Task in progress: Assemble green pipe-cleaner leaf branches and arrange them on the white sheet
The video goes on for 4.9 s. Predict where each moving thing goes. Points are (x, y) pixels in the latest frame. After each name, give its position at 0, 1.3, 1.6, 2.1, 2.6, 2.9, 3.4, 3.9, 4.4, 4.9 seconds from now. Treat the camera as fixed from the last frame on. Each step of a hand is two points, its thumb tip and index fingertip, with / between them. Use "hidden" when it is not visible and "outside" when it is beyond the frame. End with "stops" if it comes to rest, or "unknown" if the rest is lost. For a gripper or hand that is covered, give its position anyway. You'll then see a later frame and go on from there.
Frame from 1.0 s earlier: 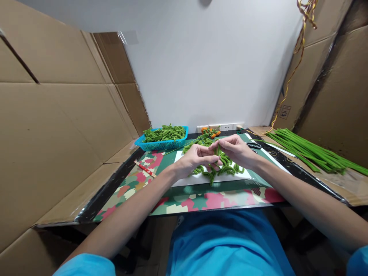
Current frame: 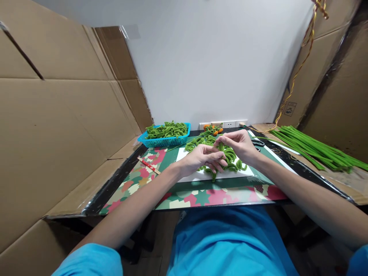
black and white scissors: (257, 143) (257, 143) (257, 143) (244, 144) (244, 132) (230, 128) (220, 137) stops
green pipe-cleaner leaf: (221, 149) (219, 145) (217, 142) (209, 136) (204, 136) (203, 139) (198, 136) (200, 138) (198, 134) (196, 135)
left hand: (225, 153)/(224, 160) (224, 154)/(219, 161) (222, 150)/(220, 156) (214, 142)/(213, 138) (204, 137)/(210, 138) (202, 134)/(207, 139) (199, 133)/(199, 137) (203, 135)/(204, 139) (208, 132)/(203, 135) (200, 126)/(198, 137)
right hand: (219, 139)/(215, 143) (225, 130)/(222, 125) (246, 132)/(245, 131) (247, 145)/(245, 137) (250, 137)/(249, 125) (239, 134)/(236, 120) (231, 142)/(223, 129) stops

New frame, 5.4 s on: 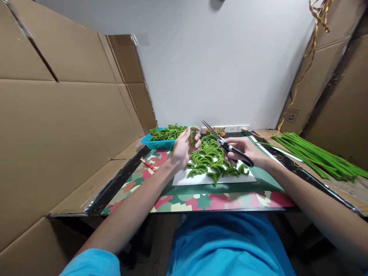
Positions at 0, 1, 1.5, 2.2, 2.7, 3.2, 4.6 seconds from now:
black and white scissors: (228, 146) (222, 148) (223, 148) (224, 149) (223, 149) (224, 148) (248, 141)
green pipe-cleaner leaf: (193, 137) (206, 141) (210, 140) (211, 138) (211, 138) (211, 138) (196, 138)
left hand: (193, 124)/(198, 130) (210, 134)/(212, 137) (215, 137)/(211, 139) (216, 136)/(210, 141) (216, 137)/(208, 143) (215, 137)/(209, 145) (203, 132)/(202, 135)
right hand: (226, 155)/(218, 148) (224, 149)/(215, 153) (235, 146)/(215, 155) (225, 158)/(218, 157) (224, 158)/(216, 155) (223, 156)/(216, 155) (250, 147)/(249, 143)

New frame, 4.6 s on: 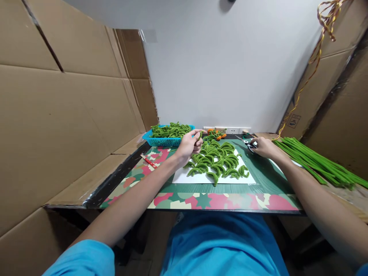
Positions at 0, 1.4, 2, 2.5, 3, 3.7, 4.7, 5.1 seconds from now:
black and white scissors: (249, 143) (259, 152) stops
green pipe-cleaner leaf: (199, 137) (216, 143) (217, 148) stops
left hand: (206, 131)/(205, 134) (222, 144)/(214, 145) (224, 150)/(219, 150) (224, 147)/(218, 150) (223, 148)/(217, 150) (223, 150)/(214, 152) (226, 153)/(218, 151) (225, 153)/(217, 152)
right hand: (250, 149)/(249, 145) (222, 147)/(220, 147) (222, 151)/(219, 154) (223, 151)/(220, 151) (223, 148)/(221, 150) (219, 148)/(221, 152) (222, 150)/(223, 152) (220, 151)/(222, 153)

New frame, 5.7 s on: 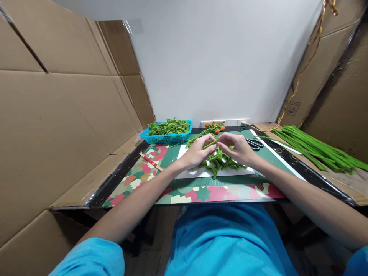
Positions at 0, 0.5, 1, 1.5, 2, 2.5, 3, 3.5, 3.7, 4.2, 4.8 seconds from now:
left hand: (221, 145)/(215, 146) (221, 143)/(215, 154) (219, 141)/(213, 146) (219, 143)/(213, 151) (219, 144)/(214, 151) (219, 145)/(217, 150) (220, 146)/(217, 151) (222, 144)/(216, 146) stops
right hand: (216, 143)/(218, 146) (217, 143)/(218, 144) (222, 139)/(222, 142) (217, 143)/(217, 145) (234, 141)/(229, 136) (223, 138)/(222, 142) (220, 145)/(218, 147) (221, 140)/(219, 145) (219, 140)/(218, 144) stops

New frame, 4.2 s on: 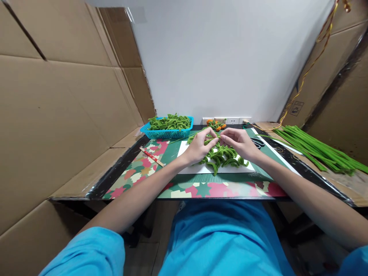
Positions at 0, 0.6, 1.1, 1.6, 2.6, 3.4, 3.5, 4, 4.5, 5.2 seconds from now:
right hand: (219, 137)/(220, 141) (219, 139)/(220, 142) (224, 130)/(227, 134) (222, 137)/(224, 141) (219, 139)/(222, 141) (225, 135)/(226, 141) (223, 136)/(226, 143) (223, 136)/(229, 143) (218, 142)/(222, 146) (223, 134)/(227, 138)

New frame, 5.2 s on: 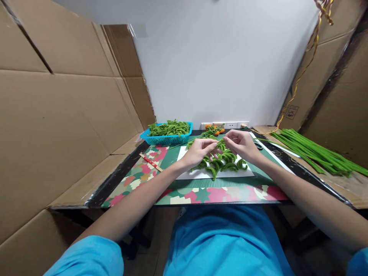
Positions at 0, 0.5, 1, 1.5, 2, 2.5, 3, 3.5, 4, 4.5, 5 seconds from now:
green pipe-cleaner leaf: (221, 143) (221, 144) (219, 142) (228, 141) (227, 145) (218, 147) (215, 147) (215, 145) (215, 145) (215, 142) (217, 143)
left hand: (221, 145)/(220, 145) (223, 146)/(222, 146) (223, 146)/(220, 147) (205, 140)/(203, 140) (185, 145)/(175, 152) (220, 162)/(220, 128) (222, 154)/(222, 133) (218, 147)/(218, 141) (218, 147)/(217, 147) (217, 143)/(214, 143) (218, 143)/(215, 142)
right hand: (221, 140)/(226, 143) (220, 141)/(224, 143) (219, 143)/(220, 144) (225, 132)/(229, 135) (224, 140)/(227, 138) (218, 150)/(214, 143) (216, 152)/(214, 150) (216, 151)/(212, 154) (216, 150)/(213, 154) (216, 147)/(213, 146) (221, 146)/(218, 148)

